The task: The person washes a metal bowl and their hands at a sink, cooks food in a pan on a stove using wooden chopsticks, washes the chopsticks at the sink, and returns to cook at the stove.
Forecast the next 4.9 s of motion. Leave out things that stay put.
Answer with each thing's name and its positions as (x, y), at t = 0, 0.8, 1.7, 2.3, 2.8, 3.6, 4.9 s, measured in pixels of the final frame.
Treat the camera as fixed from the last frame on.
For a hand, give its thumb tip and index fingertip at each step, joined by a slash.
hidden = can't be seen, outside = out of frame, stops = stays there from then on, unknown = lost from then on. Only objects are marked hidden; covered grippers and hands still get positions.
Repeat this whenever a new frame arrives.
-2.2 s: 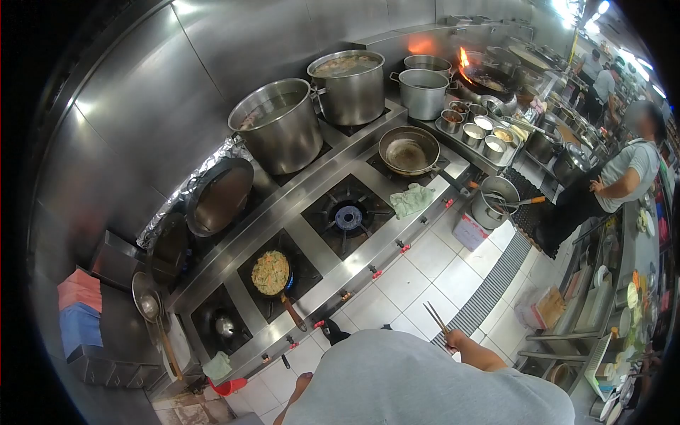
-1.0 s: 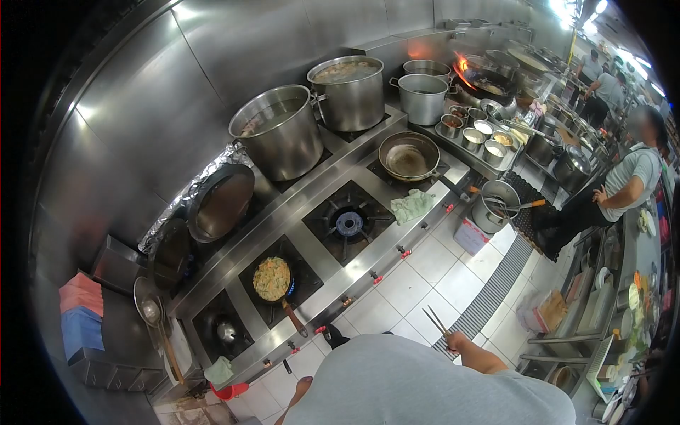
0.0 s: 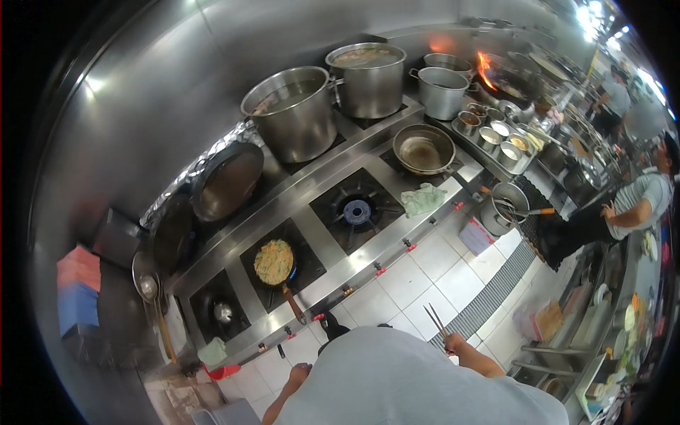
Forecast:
long wooden chopstick: (437, 322) (345, 269) (236, 348) (227, 305) (235, 274) (230, 304) (227, 291)
long wooden chopstick: (441, 321) (346, 263) (239, 346) (231, 306) (256, 273) (260, 241) (244, 247)
left hand: (311, 366)/(311, 366) (321, 312)/(322, 306) (247, 345)/(254, 343) (239, 310)/(247, 311) (240, 290)/(252, 288) (223, 312)/(224, 305) (215, 300)/(216, 299)
right hand: (442, 343)/(443, 344) (376, 292)/(373, 291) (290, 307)/(294, 312) (297, 305)/(306, 301) (276, 295)/(276, 293) (264, 244)/(268, 240) (246, 244)/(250, 242)

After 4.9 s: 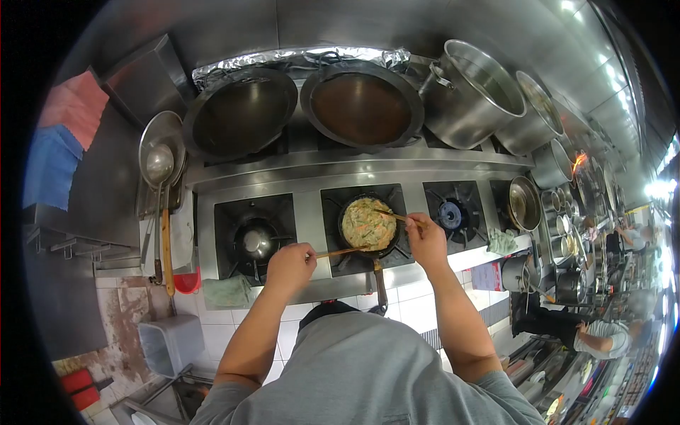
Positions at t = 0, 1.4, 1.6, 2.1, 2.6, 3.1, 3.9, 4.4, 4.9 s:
long wooden chopstick: (338, 253) (318, 229) (316, 233) (341, 230) (384, 260) (452, 274) (473, 301) (437, 305) (395, 307)
long wooden chopstick: (402, 218) (415, 241) (414, 241) (423, 260) (391, 258) (455, 273) (474, 301) (440, 304) (398, 306)
left hand: (312, 257)/(311, 254) (293, 238)/(292, 235) (294, 241)/(292, 238) (311, 259)/(313, 254) (399, 305)/(392, 302) (447, 313)/(444, 304) (567, 255)/(563, 256) (324, 337)/(339, 320) (153, 391)/(146, 377)
right hand: (412, 219)/(412, 216) (432, 250)/(430, 248) (431, 251)/(430, 247) (426, 281)/(425, 269) (398, 284)/(396, 280) (451, 290)/(454, 285) (474, 315)/(476, 311) (437, 318)/(441, 314) (394, 312)/(397, 306)

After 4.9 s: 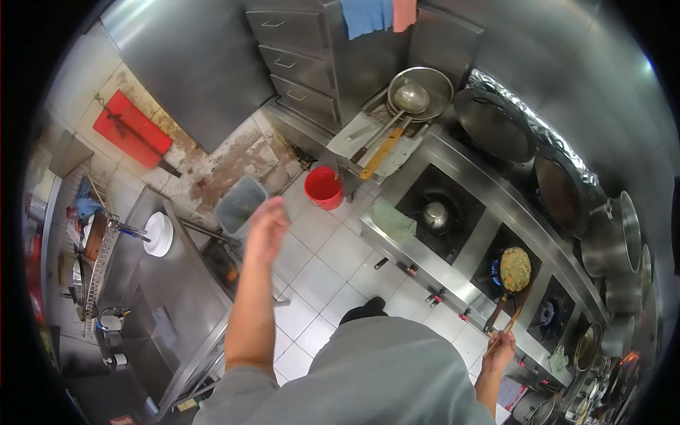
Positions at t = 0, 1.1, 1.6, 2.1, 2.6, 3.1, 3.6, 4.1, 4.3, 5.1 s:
long wooden chopstick: (507, 327) hidden hidden hidden hidden hidden hidden hidden (478, 405) (533, 324)
long wooden chopstick: (509, 328) hidden hidden hidden hidden hidden hidden hidden (480, 406) (537, 327)
left hand: (277, 210)/(281, 196) (334, 255)/(332, 253) (372, 264)/(367, 261) (336, 327)/(333, 324) (328, 346)/(325, 344) (366, 330)/(366, 323) (354, 334)/(356, 332) (357, 339)/(356, 333) (345, 335)/(348, 333) (361, 301)/(357, 296)
right hand: (503, 330)/(507, 328) (465, 402)/(466, 402) (453, 406)/(452, 406) (454, 408)/(452, 409) (452, 408)/(450, 409) (445, 413)/(442, 413) (427, 419)/(427, 419) (445, 407)/(444, 408) (473, 410)/(472, 408) (522, 344)/(521, 342)

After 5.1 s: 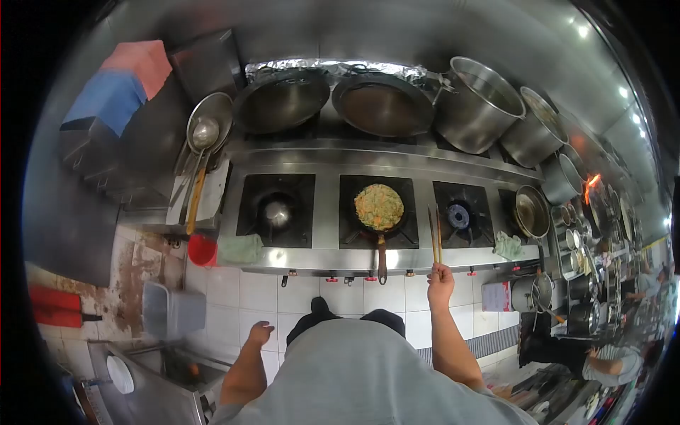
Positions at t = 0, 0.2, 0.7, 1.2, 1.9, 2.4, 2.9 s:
long wooden chopstick: (432, 242) (425, 227) (418, 222) hidden hidden hidden hidden
long wooden chopstick: (439, 242) (430, 226) (421, 221) hidden hidden hidden hidden
left hand: (273, 326)/(270, 323) (261, 331)/(257, 326) (307, 395)/(304, 394) (230, 382)/(228, 381) (146, 359)/(133, 367) (143, 358)/(127, 357) (144, 355)/(132, 359)
right hand: (435, 267)/(434, 266) (427, 250)/(426, 247) (420, 244)/(422, 232) (309, 227)/(310, 213) (196, 296)/(195, 290) (208, 274)/(211, 273) (206, 264)/(214, 264)

